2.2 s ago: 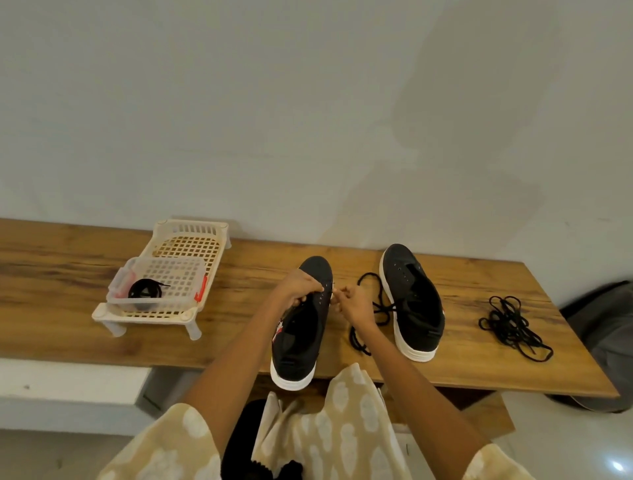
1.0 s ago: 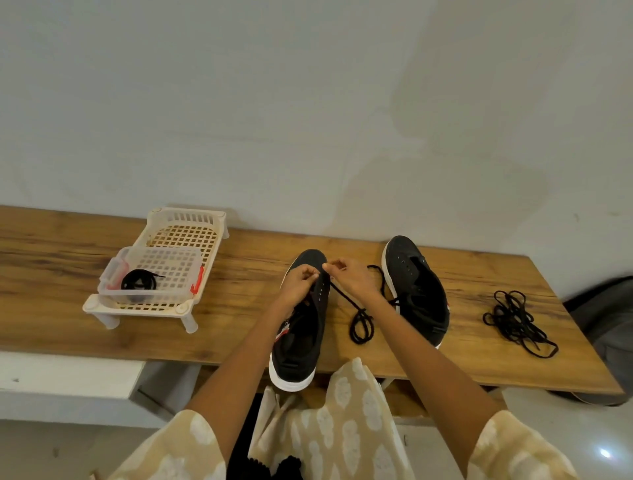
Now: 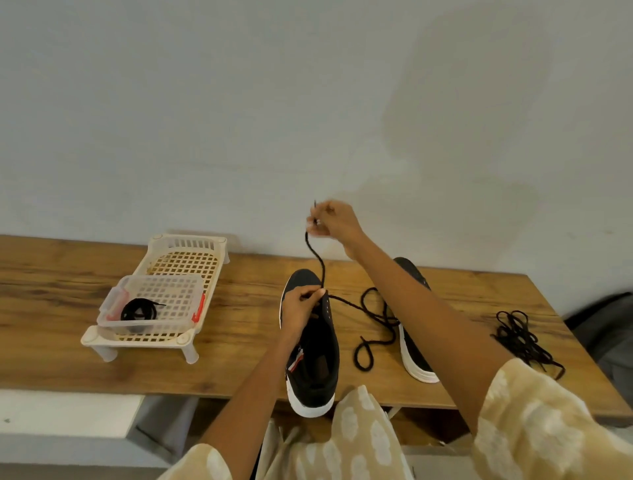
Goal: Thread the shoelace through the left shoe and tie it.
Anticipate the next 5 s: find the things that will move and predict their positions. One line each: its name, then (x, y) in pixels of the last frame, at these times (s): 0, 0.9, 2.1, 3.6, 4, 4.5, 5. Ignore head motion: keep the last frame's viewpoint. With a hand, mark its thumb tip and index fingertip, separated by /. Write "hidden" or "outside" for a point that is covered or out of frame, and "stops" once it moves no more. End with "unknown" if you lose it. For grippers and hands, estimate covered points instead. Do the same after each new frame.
black shoelace: (354, 306) (336, 315) (353, 317) (363, 314) (361, 314) (351, 318) (318, 304)
left hand: (321, 290)/(321, 287) (318, 291)/(322, 286) (313, 305)/(297, 300) (280, 303)/(291, 300) (284, 284)/(289, 285) (277, 269)/(286, 273) (285, 286)/(287, 290)
right hand: (312, 211)/(311, 214) (298, 228)/(307, 240) (353, 264)/(352, 260) (292, 297)/(292, 300) (289, 279)/(285, 284) (279, 287)/(287, 294) (272, 147)/(269, 152)

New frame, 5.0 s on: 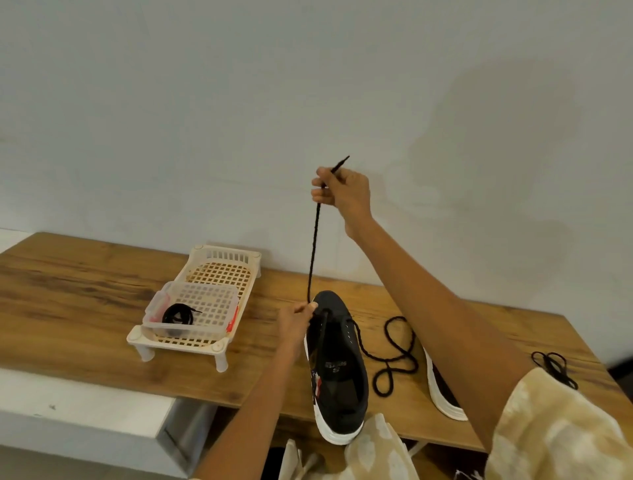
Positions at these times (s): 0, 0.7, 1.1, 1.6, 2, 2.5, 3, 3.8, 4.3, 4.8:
black shoelace: (351, 325) (352, 319) (358, 321) (364, 279) (390, 211) (360, 323) (360, 348) (343, 322) (347, 322) (348, 328)
left hand: (315, 304)/(316, 309) (308, 275)/(308, 270) (318, 260)/(325, 273) (355, 183)/(358, 201) (386, 118)/(396, 129) (313, 279)/(313, 288) (314, 324)/(307, 322) (291, 285)/(303, 293) (312, 287)/(313, 300) (326, 293)/(330, 303)
right hand: (319, 173)/(315, 177) (315, 273)/(319, 281) (343, 283)/(346, 294) (370, 213)/(378, 233) (423, 105)/(407, 109) (369, 285)/(372, 295) (340, 322)/(344, 320) (357, 308)/(354, 315) (385, 334)/(386, 348) (340, 305)/(335, 312)

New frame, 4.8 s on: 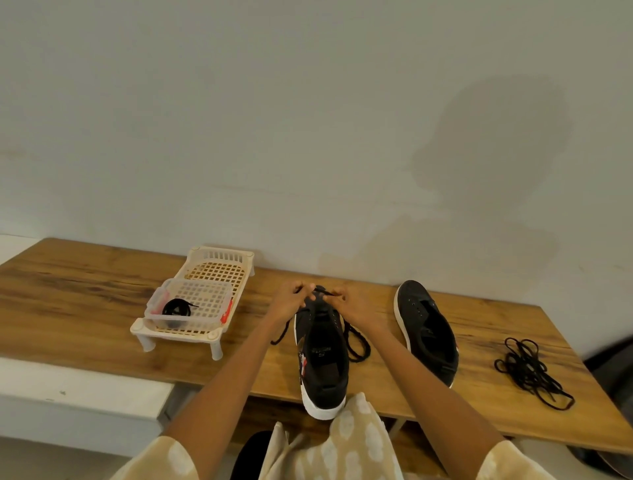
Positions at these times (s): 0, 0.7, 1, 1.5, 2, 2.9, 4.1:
black shoelace: (331, 317) (330, 324) (324, 323) (326, 328) (327, 328) (332, 328) (349, 300)
left hand: (311, 285)/(315, 294) (321, 297)/(327, 293) (321, 295)/(323, 295) (334, 315)/(334, 314) (336, 311)/(337, 314) (340, 310)/(340, 311) (350, 251)/(354, 253)
right hand: (324, 296)/(319, 302) (321, 304)/(328, 279) (321, 314)/(330, 296) (351, 325)/(352, 330) (352, 325)/(352, 327) (352, 310)/(345, 321) (358, 256)/(356, 262)

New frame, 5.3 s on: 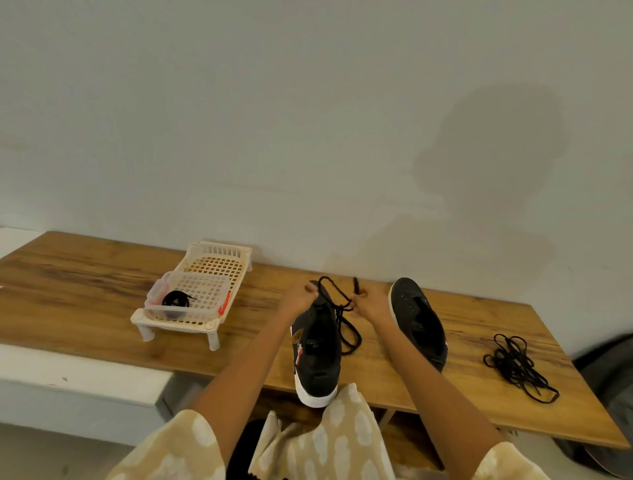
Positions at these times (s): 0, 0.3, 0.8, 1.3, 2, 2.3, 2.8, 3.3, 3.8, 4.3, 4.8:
black shoelace: (339, 311) (342, 315) (326, 319) (308, 308) (315, 302) (315, 306) (308, 301) (303, 293) (295, 312) (311, 311) (323, 320)
left hand: (317, 292)/(318, 293) (327, 319)/(310, 318) (295, 316)/(296, 311) (292, 320)/(292, 315) (289, 297)/(295, 304) (286, 275)/(287, 274) (292, 258)/(295, 260) (272, 245)/(278, 250) (276, 304)/(280, 290) (296, 291)/(302, 285) (325, 311)/(330, 317)
right hand: (353, 296)/(352, 298) (355, 310)/(355, 319) (322, 303)/(324, 298) (302, 311)/(300, 310) (301, 300)/(293, 301) (291, 277)/(299, 289) (303, 245)/(307, 250) (289, 280)/(291, 275) (290, 300)/(295, 301) (322, 314)/(325, 295) (342, 319)/(332, 320)

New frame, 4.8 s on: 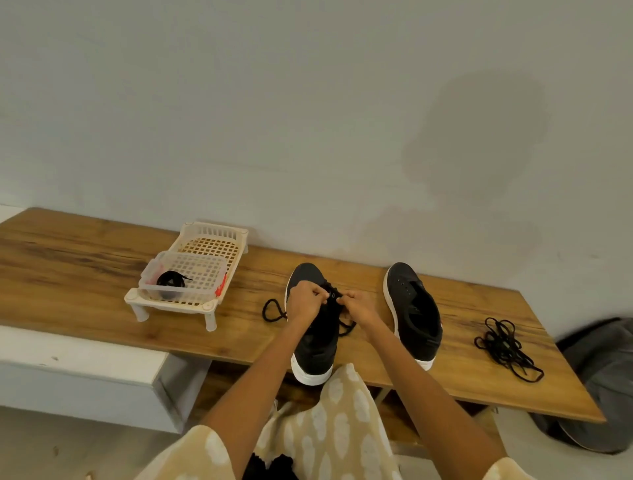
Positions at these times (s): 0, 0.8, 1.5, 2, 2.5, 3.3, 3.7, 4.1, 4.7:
black shoelace: (321, 302) (324, 301) (343, 296) (342, 294) (340, 295) (335, 307) (307, 298) (305, 300) (317, 306)
left hand: (324, 293)/(329, 299) (328, 294)/(326, 287) (349, 255)/(346, 257) (331, 243)/(339, 241) (338, 274)/(333, 281) (309, 306)/(304, 302) (299, 307)/(297, 303) (303, 305)/(302, 300) (302, 309)/(303, 301)
right hand: (341, 301)/(331, 302) (335, 296)/(332, 302) (367, 258)/(359, 259) (354, 246)/(349, 252) (362, 259)/(359, 267) (339, 297)/(343, 301) (310, 299)/(309, 294) stops

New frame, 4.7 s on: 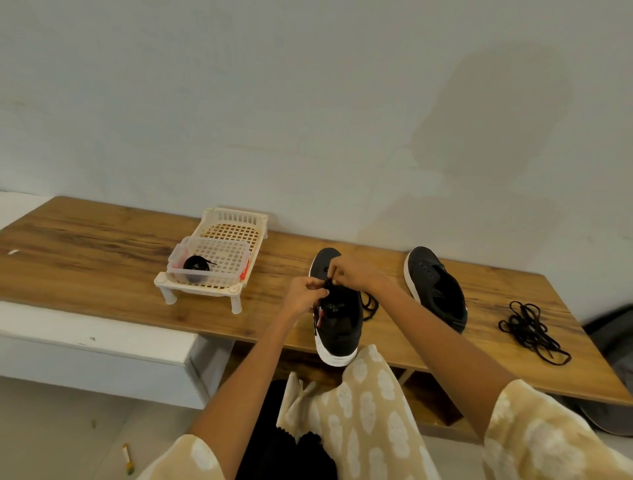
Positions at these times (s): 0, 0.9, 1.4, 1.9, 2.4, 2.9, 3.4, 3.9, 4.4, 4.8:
black shoelace: (341, 289) (327, 284) (329, 282) (338, 281) (332, 256) (342, 272) (328, 271) (332, 283) (348, 278) (376, 272)
left hand: (326, 292)/(327, 284) (316, 284)/(325, 283) (318, 285)/(322, 282) (318, 261)/(321, 263) (330, 270)/(335, 270) (317, 264)/(307, 247) (318, 255)/(325, 255) (293, 298)/(292, 303) (306, 269)/(310, 259) (375, 225)/(388, 240)
right hand: (336, 280)/(331, 277) (329, 279)/(333, 275) (335, 280)/(340, 276) (331, 268)/(325, 265) (343, 182)/(340, 188) (339, 231)/(338, 231) (330, 274)/(333, 267) (362, 289)/(357, 288) (393, 280)/(389, 286) (386, 241)/(379, 235)

